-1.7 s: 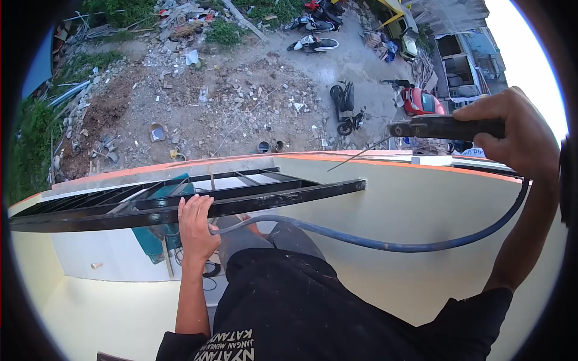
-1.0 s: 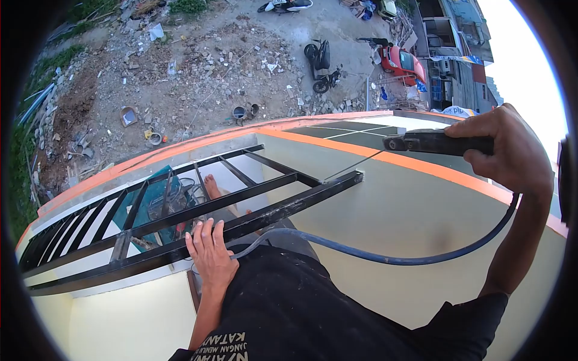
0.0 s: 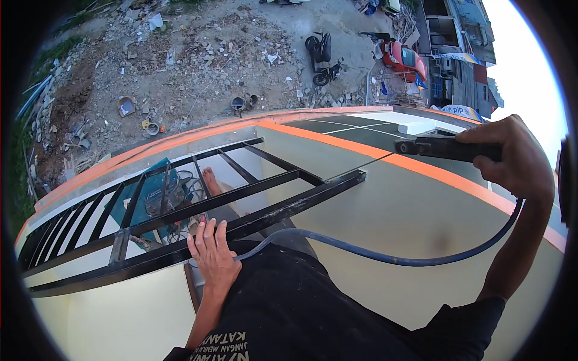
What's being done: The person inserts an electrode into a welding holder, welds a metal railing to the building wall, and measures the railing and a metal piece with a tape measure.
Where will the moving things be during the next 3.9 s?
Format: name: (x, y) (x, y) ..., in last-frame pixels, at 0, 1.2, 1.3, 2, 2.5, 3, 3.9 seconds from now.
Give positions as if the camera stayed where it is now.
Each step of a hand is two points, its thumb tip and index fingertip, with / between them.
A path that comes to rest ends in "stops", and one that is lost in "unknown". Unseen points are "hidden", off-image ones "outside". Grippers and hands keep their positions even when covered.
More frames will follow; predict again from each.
right hand: (482, 161)/(465, 134) (477, 161)/(461, 136) (480, 164)/(464, 139) (482, 171)/(465, 144) (480, 171)/(463, 142) (481, 176)/(464, 147) (483, 176)/(467, 147)

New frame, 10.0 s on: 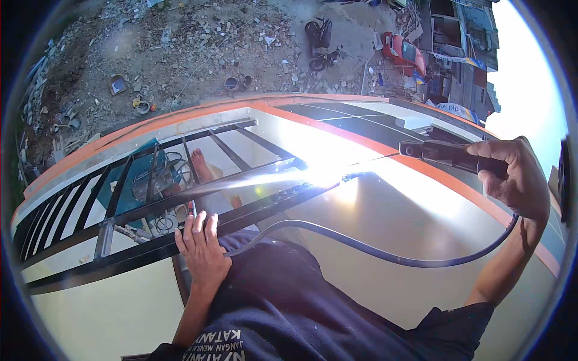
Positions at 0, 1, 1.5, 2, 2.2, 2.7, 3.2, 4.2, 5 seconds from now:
black welding electrode holder: (453, 157) (468, 122) (460, 193) (450, 265) (437, 299) (402, 352) outside (346, 355) outside
left hand: (214, 247)/(211, 217) (214, 247)/(213, 221) (216, 248)/(215, 223) (222, 264)/(229, 252) (252, 279)/(256, 276) (263, 295)/(260, 291) (248, 301)/(240, 299) (95, 322)/(90, 320) unknown
right hand: (491, 176)/(477, 149) (479, 169)/(489, 136) (451, 232)/(458, 209) (440, 279)/(450, 257) (430, 306)/(440, 290) (400, 345)/(400, 343) outside (334, 355)/(336, 348) outside

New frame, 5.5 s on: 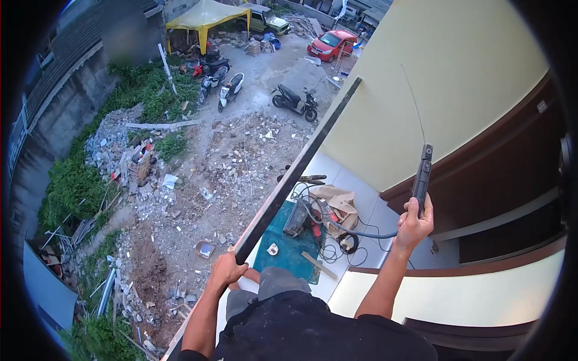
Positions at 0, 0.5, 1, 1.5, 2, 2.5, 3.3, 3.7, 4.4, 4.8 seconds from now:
black welding electrode holder: (422, 179) (424, 223) (419, 226) (415, 229) (414, 226) (409, 223) (400, 219) (388, 222) (369, 243) (373, 265)
left hand: (245, 267)/(235, 261) (241, 267)/(235, 261) (247, 255)/(239, 259) (241, 237)/(246, 244) (217, 220)/(230, 228) (231, 233)/(238, 236) (230, 255)/(239, 259) (237, 278)/(234, 266) (181, 331)/(179, 333) (168, 334)/(172, 340)
right hand: (415, 198)/(420, 191) (410, 251)/(418, 241) (406, 252)/(413, 243) (403, 256)/(412, 246) (400, 255)/(410, 244) (396, 254)/(407, 242) (389, 252)/(399, 239) (378, 256)/(389, 241) (369, 277)/(373, 259) (373, 297)/(374, 282)

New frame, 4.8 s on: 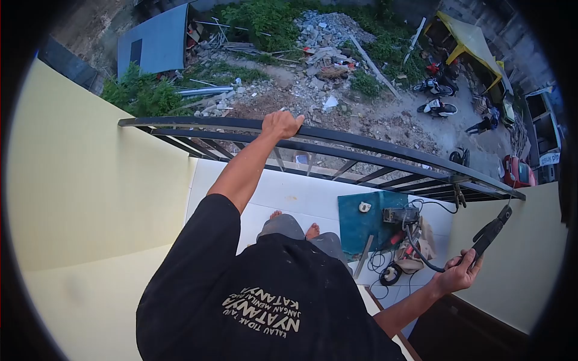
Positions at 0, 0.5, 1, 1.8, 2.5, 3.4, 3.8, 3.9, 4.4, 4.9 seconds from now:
black welding electrode holder: (489, 235) (451, 289) (409, 298) (362, 271) (356, 236) stops
left hand: (305, 115)/(288, 123) (283, 117)/(267, 126) (283, 117)/(266, 121) (280, 115)/(260, 122) (262, 111)/(254, 121) (322, 113)/(315, 106) (265, 106)/(263, 95) (274, 113)/(269, 113) (309, 93)/(307, 88) (260, 108)/(256, 112)
right hand: (475, 250)/(480, 246) (438, 292)/(436, 288) (393, 293)/(394, 294) (353, 274)/(355, 278) (350, 239)/(354, 242) (359, 260)/(365, 260) (362, 265)/(364, 266) (361, 263)/(364, 265) (352, 260)/(356, 262) (358, 206)/(369, 204)

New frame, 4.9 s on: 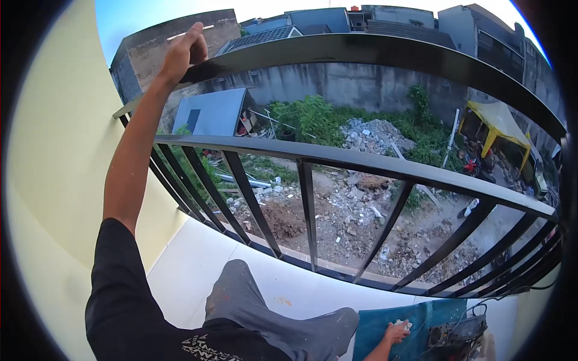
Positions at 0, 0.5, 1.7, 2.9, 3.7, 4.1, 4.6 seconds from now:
white tape measure: (402, 328) (334, 317) (193, 275) (215, 223) (214, 220) (214, 221) (241, 308)
left hand: (199, 27)/(201, 54) (273, 268)/(272, 255) (209, 272)/(218, 278) (253, 213)/(259, 222) (252, 211)/(258, 222) (250, 211)/(256, 222) (257, 293)/(255, 304)
right hand: (391, 325)/(410, 320) (319, 322)/(351, 312) (209, 255)/(221, 250) (210, 109)/(221, 115) (211, 108)/(221, 113) (211, 108)/(222, 112) (326, 338)/(328, 337)

